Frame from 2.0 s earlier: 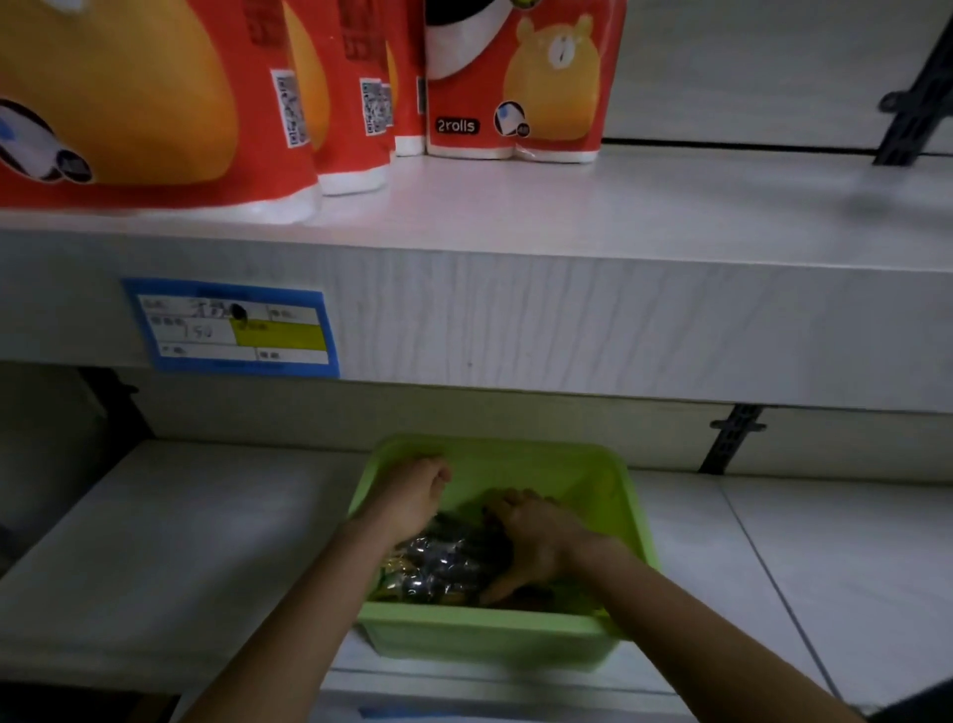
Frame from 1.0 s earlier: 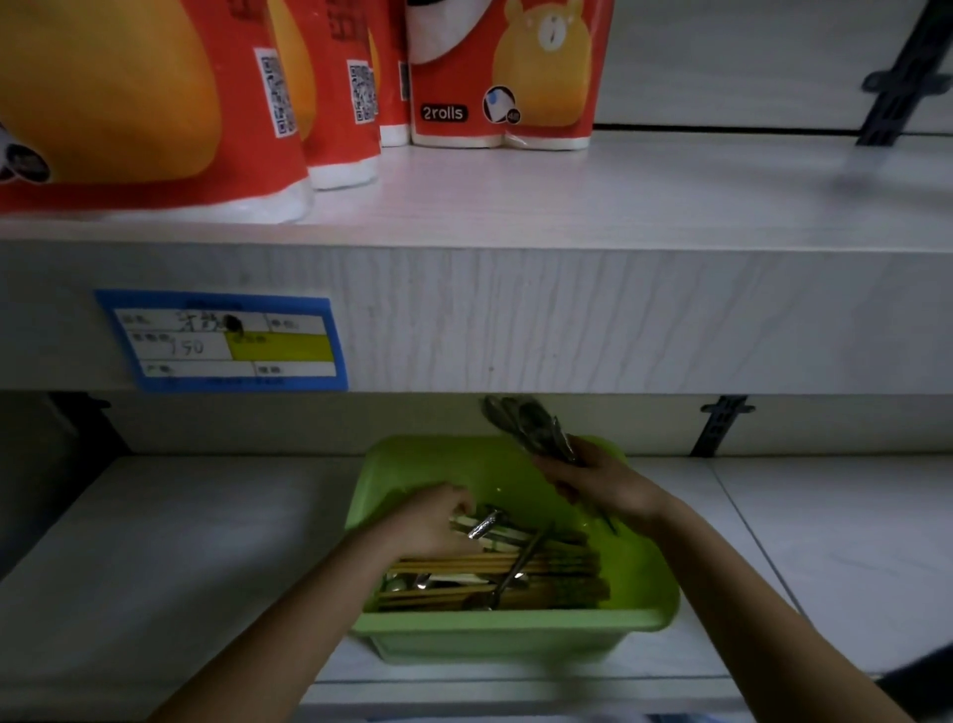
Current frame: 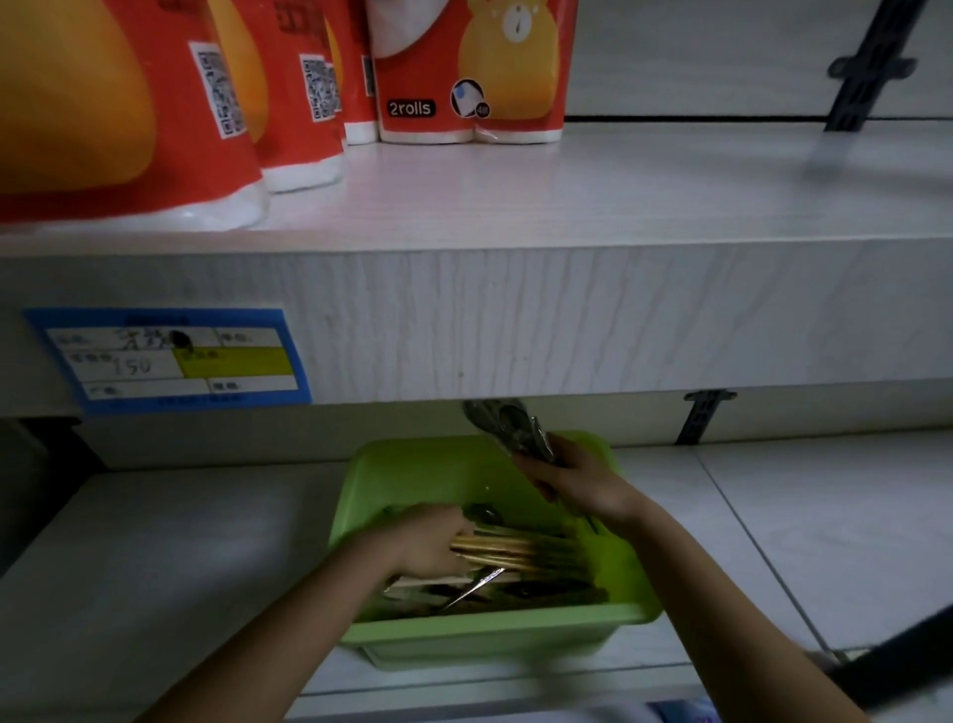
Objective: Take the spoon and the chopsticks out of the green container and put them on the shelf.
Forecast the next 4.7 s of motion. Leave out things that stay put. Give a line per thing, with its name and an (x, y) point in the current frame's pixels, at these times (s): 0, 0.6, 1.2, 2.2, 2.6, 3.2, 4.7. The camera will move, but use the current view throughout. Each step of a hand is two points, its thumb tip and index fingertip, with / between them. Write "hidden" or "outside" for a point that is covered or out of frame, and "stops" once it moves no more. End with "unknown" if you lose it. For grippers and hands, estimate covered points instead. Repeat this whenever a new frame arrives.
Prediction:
bunch of plastic-wrapped metal spoons: (530, 440) (578, 438) (618, 460) (815, 550) outside outside outside
bunch of yellow wooden chopsticks: (491, 549) (471, 511) (478, 514) (635, 528) outside outside outside
left hand: (467, 563)/(460, 552) (482, 521)/(463, 514) (493, 528)/(491, 487) (619, 516)/(607, 536) outside outside outside
right hand: (514, 451)/(535, 466) (546, 419)/(555, 445) (587, 456)/(588, 473) (756, 537)/(737, 541) outside outside outside

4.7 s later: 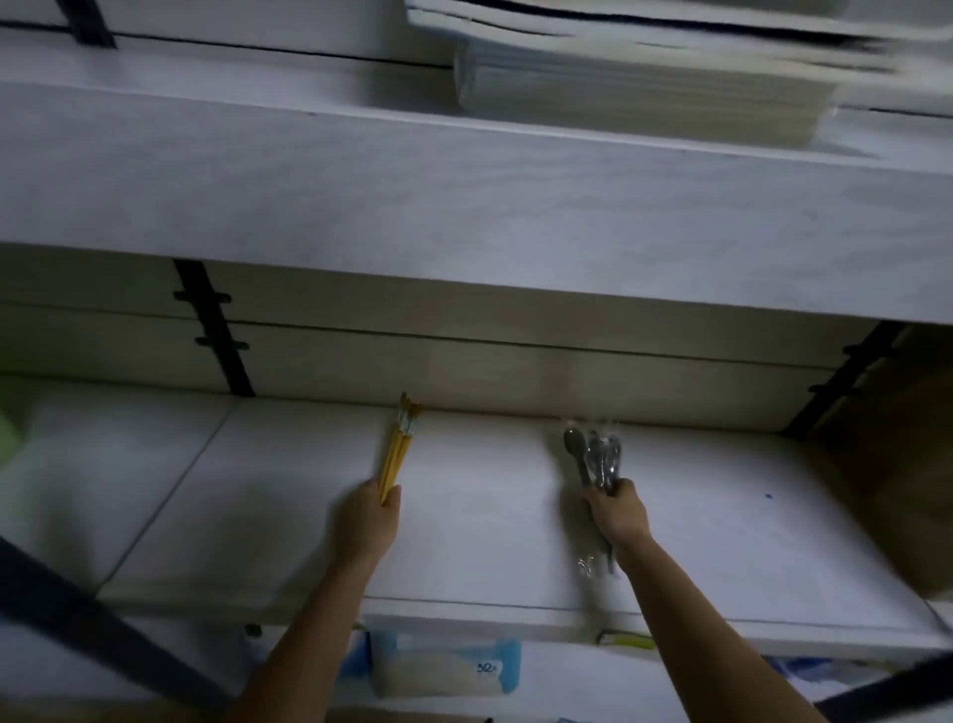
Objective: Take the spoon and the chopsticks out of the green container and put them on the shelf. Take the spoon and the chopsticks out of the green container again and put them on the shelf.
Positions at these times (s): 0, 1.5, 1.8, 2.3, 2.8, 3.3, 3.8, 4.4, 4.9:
left hand: (392, 480)/(392, 498) outside outside outside outside outside outside outside outside
right hand: (586, 488)/(594, 489) (36, 694)/(3, 700) outside outside outside outside outside outside outside

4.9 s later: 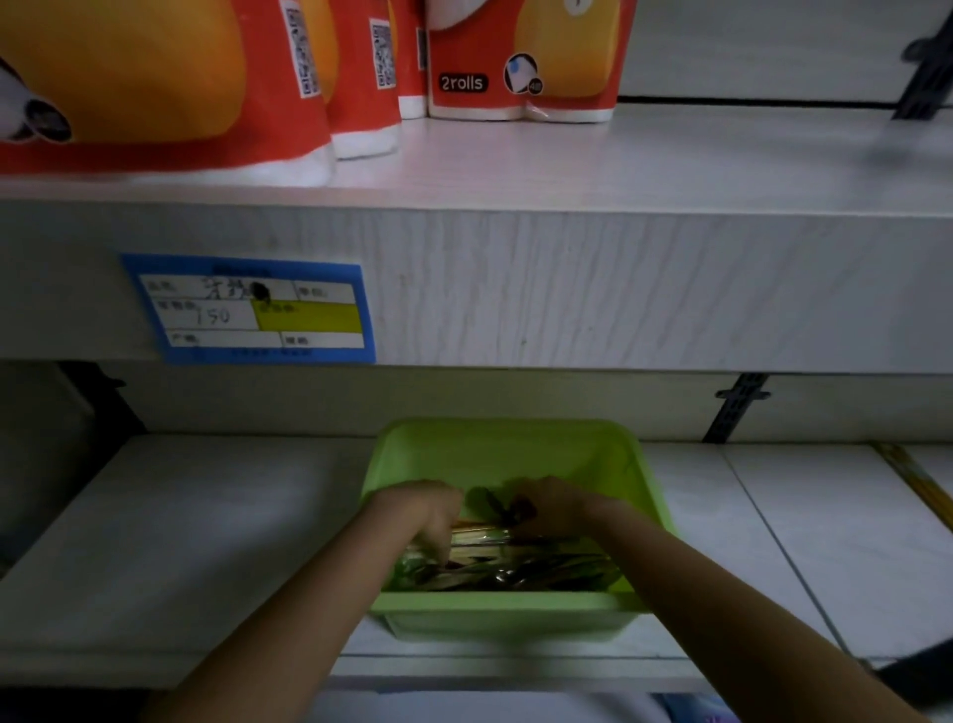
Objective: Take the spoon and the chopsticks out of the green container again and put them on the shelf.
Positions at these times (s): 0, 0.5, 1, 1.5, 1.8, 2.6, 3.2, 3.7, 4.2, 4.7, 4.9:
bunch of bare metal spoons: (509, 510) (508, 469) (511, 540) (509, 538) (509, 522) (501, 526) (558, 469) (543, 446) (546, 446) (552, 444) (587, 433)
bunch of wooden and wrapped chopsticks: (484, 534) (497, 535) (476, 504) (478, 508) (474, 500) (479, 505) (498, 516) (514, 531) (507, 524) (489, 508) (478, 482)
left hand: (447, 556)/(449, 516) (452, 553)/(453, 527) (475, 512)/(459, 497) (456, 508)/(452, 508) (447, 493)/(456, 492) (459, 503)/(458, 499) (474, 543)/(458, 520) (476, 577)/(471, 549) (459, 557)/(460, 519) (467, 526)/(455, 530) (463, 500)/(442, 505)
right hand: (509, 528)/(510, 505) (505, 463)/(506, 481) (517, 582)/(506, 543) (519, 543)/(514, 526) (519, 528)/(512, 514) (509, 542)/(493, 516) (562, 468)/(580, 494) (539, 450)/(549, 479) (541, 452)/(548, 477) (548, 446)/(556, 476) (581, 434)/(578, 467)

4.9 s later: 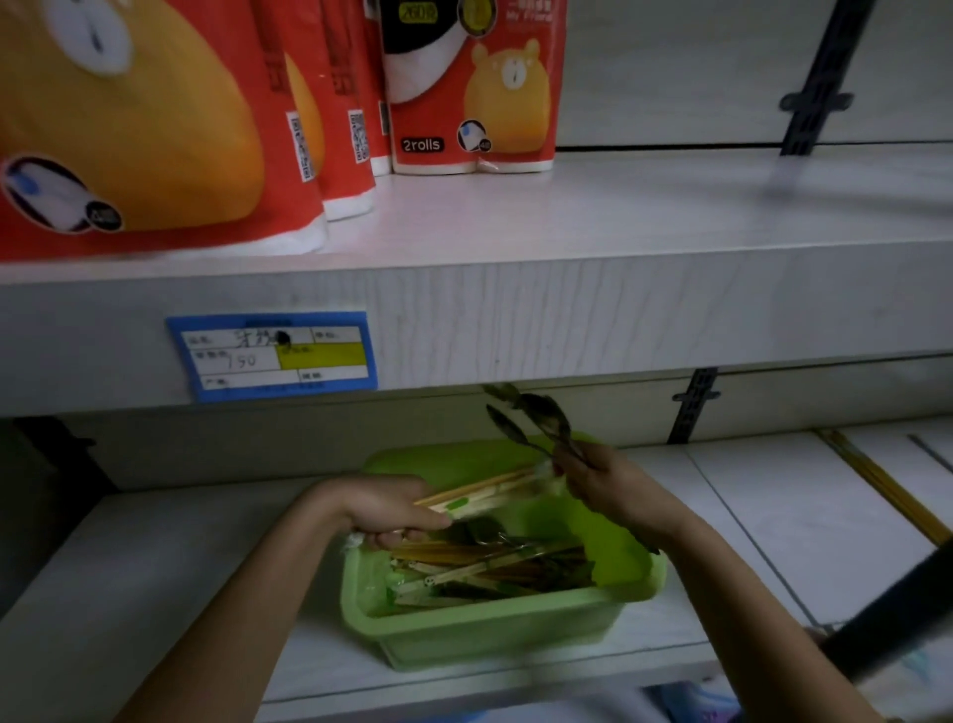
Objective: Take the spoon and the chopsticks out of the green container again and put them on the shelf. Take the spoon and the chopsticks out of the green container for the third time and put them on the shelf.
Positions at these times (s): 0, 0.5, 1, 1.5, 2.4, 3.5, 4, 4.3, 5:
bunch of bare metal spoons: (558, 440) (724, 550) outside outside outside outside outside outside hidden
bunch of wooden and wrapped chopsticks: (465, 499) (535, 508) (845, 654) outside outside (898, 482) (940, 482) (941, 490) (941, 490)
left hand: (452, 518)/(432, 525) (522, 560)/(513, 575) outside outside outside outside outside outside outside
right hand: (554, 443)/(555, 474) (698, 561)/(678, 594) outside outside outside outside outside outside outside

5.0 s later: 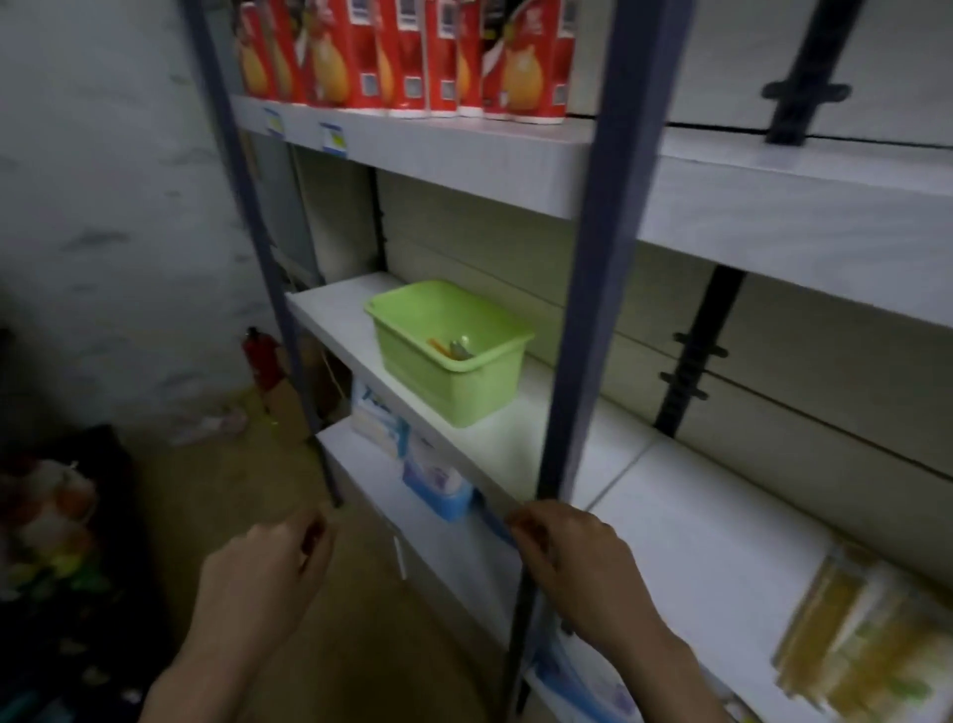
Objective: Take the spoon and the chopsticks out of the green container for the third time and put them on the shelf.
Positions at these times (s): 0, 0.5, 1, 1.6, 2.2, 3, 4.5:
small bunch of metal spoons: (462, 349) (462, 349) (462, 349) (462, 349) (461, 350) (470, 322) (467, 320)
left hand: (344, 505)/(334, 513) (293, 419)/(307, 419) (372, 347)/(372, 354) (402, 294)/(401, 300) (456, 322)/(458, 328) (439, 338)/(446, 340) (444, 360)/(453, 363)
right hand: (511, 521)/(498, 510) (434, 422)/(428, 422) (480, 361)/(473, 358) (459, 318)/(459, 321) (457, 358)/(474, 360) (473, 322)/(487, 332) (467, 318)/(474, 338)

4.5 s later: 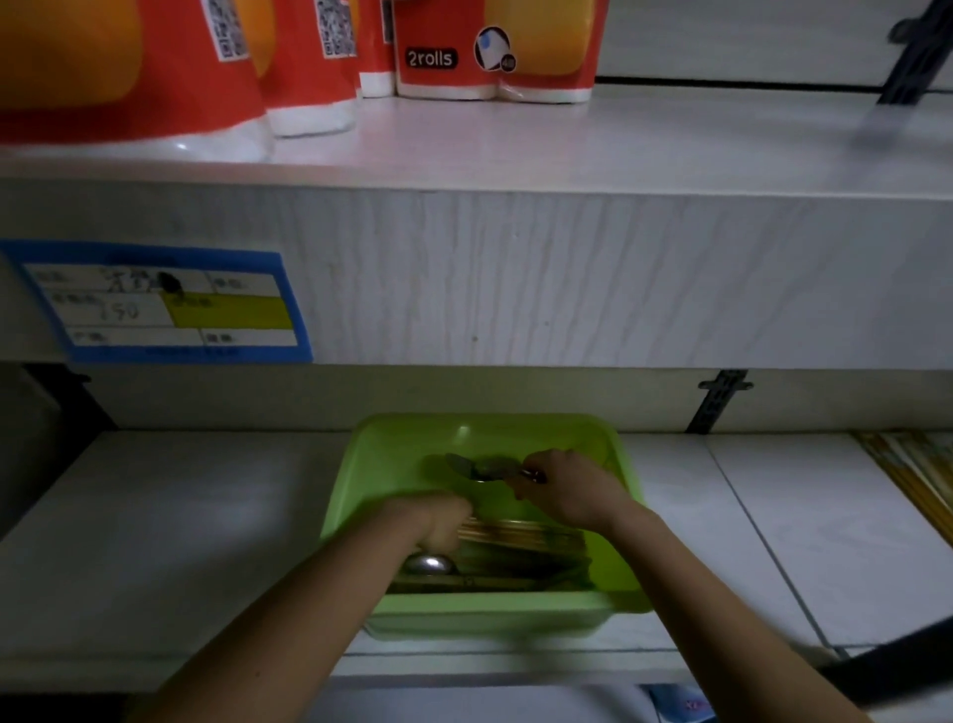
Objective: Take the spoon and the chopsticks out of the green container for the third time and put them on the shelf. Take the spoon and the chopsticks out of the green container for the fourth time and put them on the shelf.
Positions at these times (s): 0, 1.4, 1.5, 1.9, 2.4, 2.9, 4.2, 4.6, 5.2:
small bunch of metal spoons: (514, 473) outside outside outside outside outside outside outside hidden
thick bunch of wooden and wrapped chopsticks: (491, 537) (693, 600) (794, 657) outside outside outside outside outside outside
left hand: (460, 538)/(460, 527) (701, 638)/(679, 651) (801, 709)/(781, 715) outside outside outside outside outside outside
right hand: (507, 468)/(519, 484) outside outside outside outside outside outside outside outside

